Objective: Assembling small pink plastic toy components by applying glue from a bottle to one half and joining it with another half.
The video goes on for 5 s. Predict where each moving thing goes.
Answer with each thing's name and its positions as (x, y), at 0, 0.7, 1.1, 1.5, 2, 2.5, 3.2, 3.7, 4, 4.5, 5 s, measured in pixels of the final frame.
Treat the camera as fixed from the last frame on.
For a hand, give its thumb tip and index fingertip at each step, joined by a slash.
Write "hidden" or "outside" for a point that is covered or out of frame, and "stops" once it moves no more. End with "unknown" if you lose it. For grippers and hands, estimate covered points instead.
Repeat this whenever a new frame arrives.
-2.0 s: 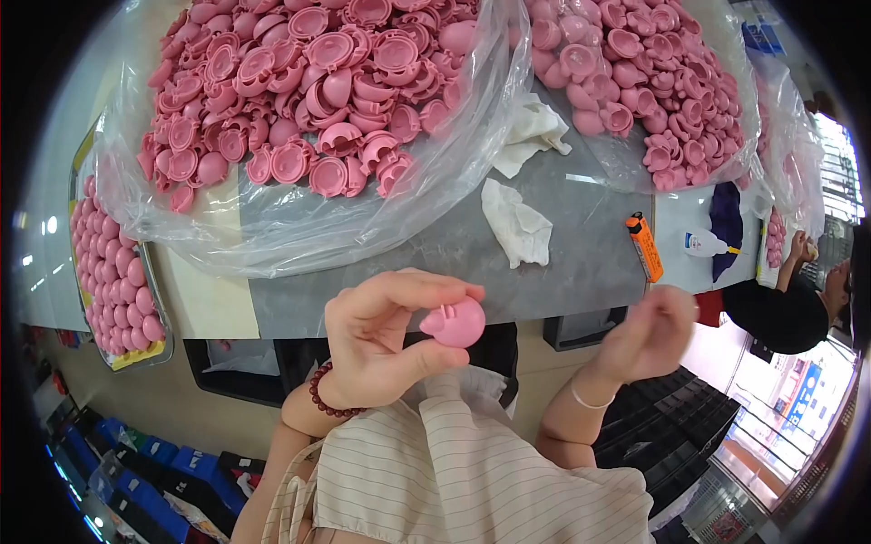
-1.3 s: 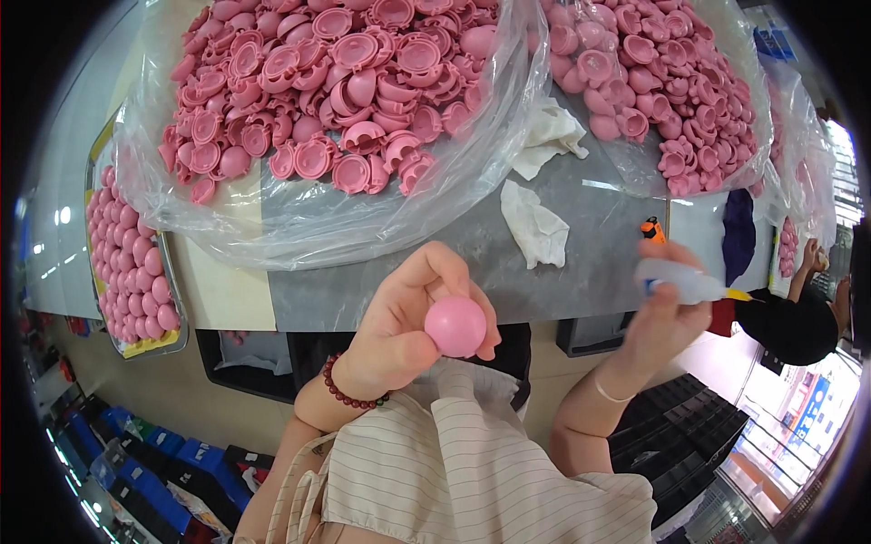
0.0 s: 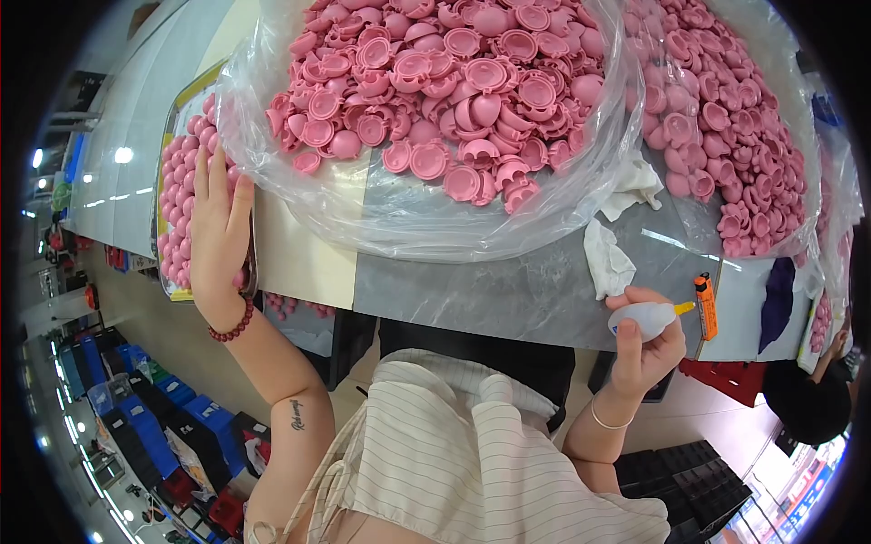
white glue bottle with yellow nozzle: (644, 320) (644, 326) (661, 344) (624, 367) (696, 357) (645, 408) (658, 400) (658, 391) (687, 406) (756, 306) (760, 303)
pink rimmed toy half-shell: (308, 160) (305, 164) (475, 285) (567, 336) (577, 331) (576, 333) (573, 334) (571, 331) (575, 332) (557, 338) (554, 301)
left hand: (240, 175)/(220, 140) (322, 171)/(309, 160) (454, 292)/(459, 278) (560, 370)/(562, 303) (559, 376)/(573, 303) (554, 361)/(564, 302) (547, 361)/(569, 306) (551, 360)/(567, 308) (555, 358)/(566, 313) (529, 353)/(538, 298) (537, 330)/(542, 268)
right hand: (624, 316)/(634, 292) (622, 327)/(637, 296) (649, 363)/(635, 323) (598, 391)/(587, 350) (682, 384)/(706, 327) (623, 475)/(633, 374) (628, 452)/(648, 370) (641, 458)/(648, 351) (669, 473)/(684, 372) (751, 307)/(770, 307) (715, 221)/(724, 194)

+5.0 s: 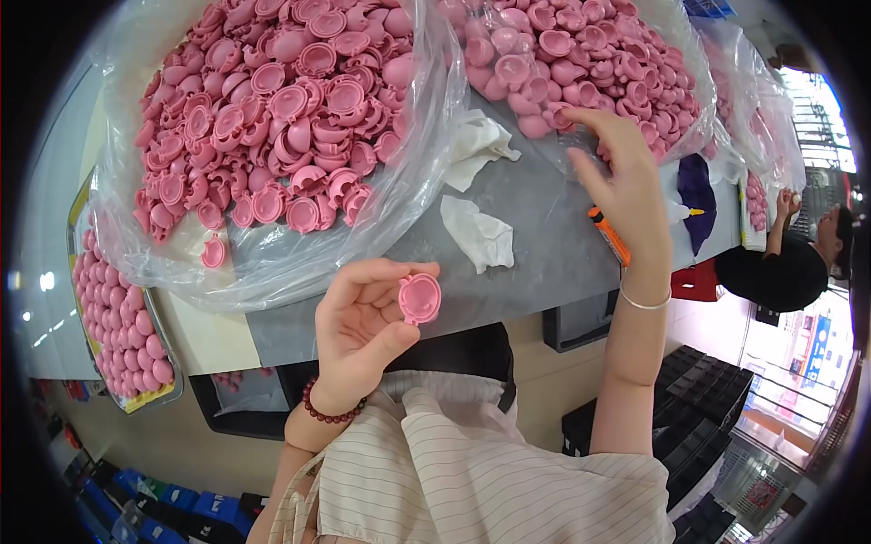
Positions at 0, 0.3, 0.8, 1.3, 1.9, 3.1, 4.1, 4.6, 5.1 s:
white glue bottle with yellow nozzle: (678, 212) (678, 212) (678, 212) (678, 212) (678, 212) (678, 212) (660, 266) (646, 282) (616, 297)
pink rimmed toy half-shell: (419, 298) (420, 301) (419, 306) (435, 313) (456, 326) (408, 339) (119, 295) hidden hidden
pink toy half-shell with feet: hidden (600, 150) (534, 242) (521, 284) (466, 332) (408, 342) (120, 298) hidden hidden
pink rimmed toy half-shell: (214, 252) (214, 252) (214, 252) (214, 252) (214, 252) (214, 252) (214, 252) (214, 252) (221, 296)
left hand: (416, 331)/(400, 269) (416, 336)/(401, 270) (414, 343)/(401, 276) (434, 347)/(419, 288) (464, 362)/(454, 296) (358, 362)/(427, 313) (121, 300)/(106, 283) (121, 294)/(95, 271) (248, 274)/(230, 266)
right hand: (586, 147)/(587, 117) (586, 147)/(589, 126) (539, 257)/(532, 225) (520, 281)/(535, 250) (474, 339)/(483, 321) (655, 323)/(678, 268) (676, 284)/(655, 242) (665, 295)/(643, 255) (638, 316)/(615, 262)

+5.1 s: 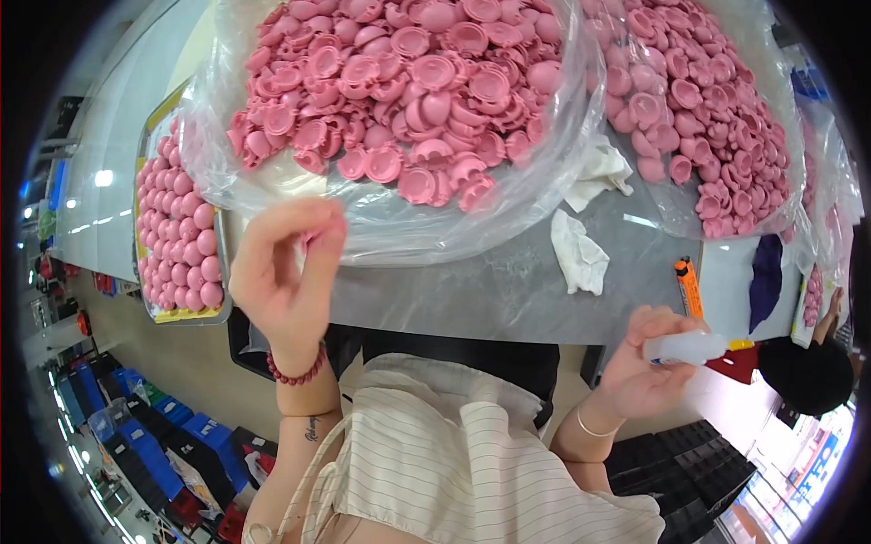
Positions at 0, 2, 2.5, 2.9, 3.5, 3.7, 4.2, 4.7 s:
white glue bottle with yellow nozzle: (686, 348) (626, 390) (705, 366) (744, 288) (736, 280) stops
pink rimmed toy half-shell: (312, 239) (531, 336) (524, 328) (509, 338) (500, 290) (493, 295) (497, 311) (534, 330)
pink toy half-shell with feet: (680, 169) (680, 169) (680, 169) (680, 169) (680, 169) (689, 196) (628, 280) (597, 349)
left hand: (347, 226)/(331, 212) (514, 363)/(531, 306) (503, 347)/(515, 304) (469, 360)/(501, 305) (491, 323)/(494, 256) (486, 326)/(489, 253) (468, 334)/(499, 269) (515, 356)/(531, 292)
right hand: (697, 371)/(690, 315) (613, 462)/(614, 345) (706, 409)/(730, 334) (741, 288)/(762, 290) (681, 184)/(684, 160) (678, 196)/(685, 174) (636, 276)/(655, 261) (586, 349)/(614, 319)

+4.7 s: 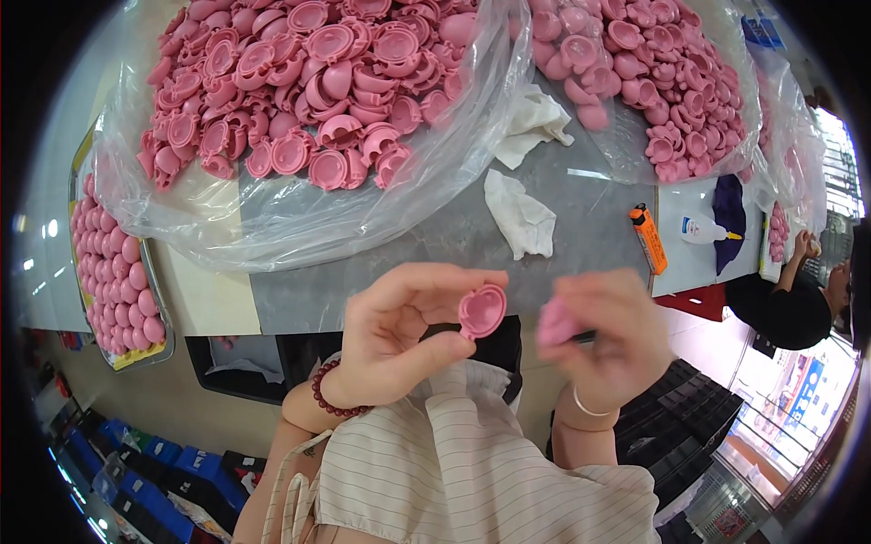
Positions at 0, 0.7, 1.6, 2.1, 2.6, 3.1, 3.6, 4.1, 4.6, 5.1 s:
white glue bottle with yellow nozzle: (702, 230) (702, 230) (702, 230) (711, 276) (578, 309) (569, 314) (608, 288) (603, 278) (593, 276) (563, 312)
pink rimmed toy half-shell: (482, 311) (492, 323) (456, 320) (454, 317) (368, 328) (376, 309) (383, 319) (412, 335) (417, 339) (136, 266)
pink toy half-shell with feet: (557, 324) (503, 329) (450, 327) (387, 395) (277, 423) (312, 362) (379, 330) (409, 347) (408, 351) (143, 264)
left hand: (466, 342)/(472, 270) (493, 379)/(496, 296) (464, 360)/(463, 293) (460, 359)/(467, 283) (334, 353)/(401, 283) (360, 351)/(406, 274) (358, 344)/(397, 259) (423, 384)/(414, 308) (458, 382)/(438, 320) (146, 261)/(133, 233)
right hand: (545, 323)/(572, 287) (497, 349)/(520, 330) (738, 289)/(749, 289) (711, 229)/(703, 244) (614, 251)/(612, 214) (613, 267)/(612, 232) (605, 282)/(593, 240) (596, 281)/(586, 246) (598, 279)/(590, 240) (605, 282)/(596, 245)

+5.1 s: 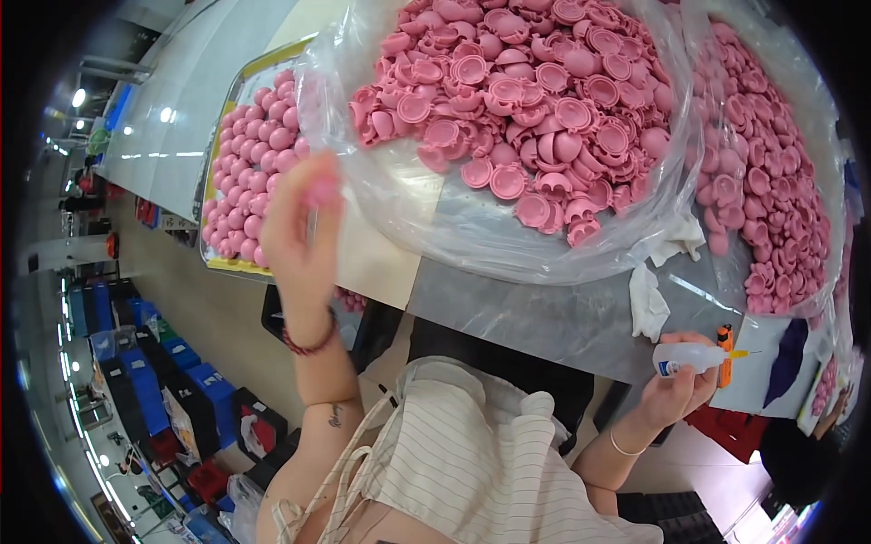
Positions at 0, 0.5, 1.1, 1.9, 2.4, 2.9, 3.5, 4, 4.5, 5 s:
white glue bottle with yellow nozzle: (689, 358) (684, 355) (684, 356) (672, 444) (653, 443) (658, 434) (663, 433) (741, 402) (765, 356) (767, 355)
pink rimmed toy half-shell: hidden hidden (440, 175) (602, 361) (600, 362) (601, 363) (596, 360) (592, 348) (580, 346) (584, 331)
left hand: (335, 192)/(331, 162) (307, 169)/(283, 134) (449, 189)/(449, 177) (587, 382)/(605, 308) (583, 388)/(597, 327) (577, 387)/(602, 330) (578, 382)/(604, 338) (568, 368)/(597, 317) (555, 364)/(584, 306) (562, 355)/(590, 294)
right hand: (688, 371)/(690, 341) (684, 366)/(687, 336) (686, 366)/(687, 336) (660, 499)/(683, 409) (643, 501)/(654, 398) (629, 478)/(666, 386) (652, 468)/(666, 409) (741, 424)/(765, 384) (776, 364)/(795, 379) (724, 250)/(734, 232)

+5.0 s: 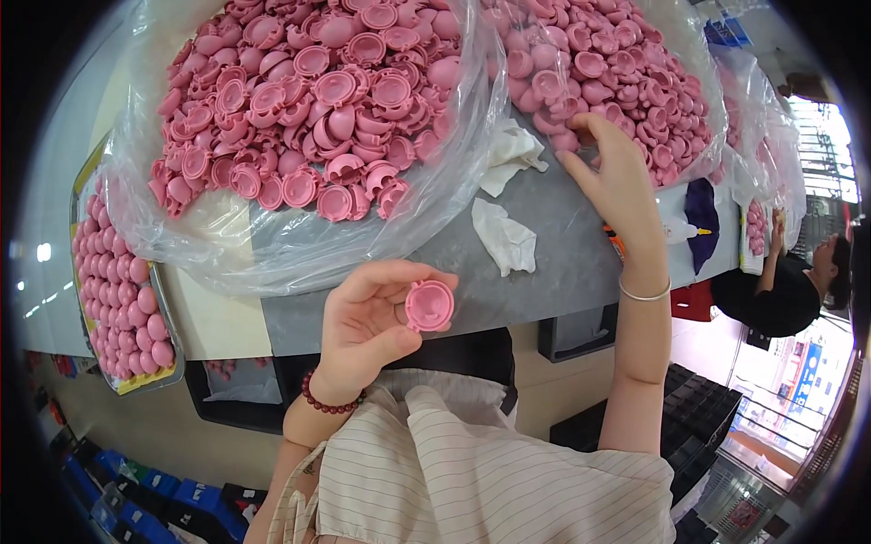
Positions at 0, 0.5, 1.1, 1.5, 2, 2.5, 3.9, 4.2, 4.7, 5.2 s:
white glue bottle with yellow nozzle: (679, 230) (679, 230) (679, 230) (679, 230) (679, 230) (679, 230) (578, 258) (577, 250) (569, 261) (568, 262)
pink rimmed toy half-shell: (429, 305) (434, 315) (447, 329) (469, 330) (474, 328) (464, 322) (463, 332) (465, 338) (452, 361) (451, 352)
pink toy half-shell with feet: (565, 140) (558, 246) (561, 250) (493, 330) (483, 329) (467, 326) (452, 356) (454, 361) (439, 388) (440, 377)
left hand: (417, 340)/(420, 264) (422, 340)/(426, 272) (434, 355)/(441, 283) (462, 359)/(464, 302) (471, 363)/(470, 305) (475, 366)/(466, 295) (468, 364)/(485, 316) (474, 378)/(474, 307) (474, 404)/(484, 345) (477, 381)/(486, 358)
right hand: (573, 147)/(578, 124) (568, 245)/(579, 220) (565, 270)/(573, 235) (482, 358)/(499, 305) (478, 342)/(492, 302) (526, 329)/(549, 311) (588, 245)/(583, 219) (580, 240)/(578, 226) (576, 246)/(568, 228) (577, 244)/(565, 229)

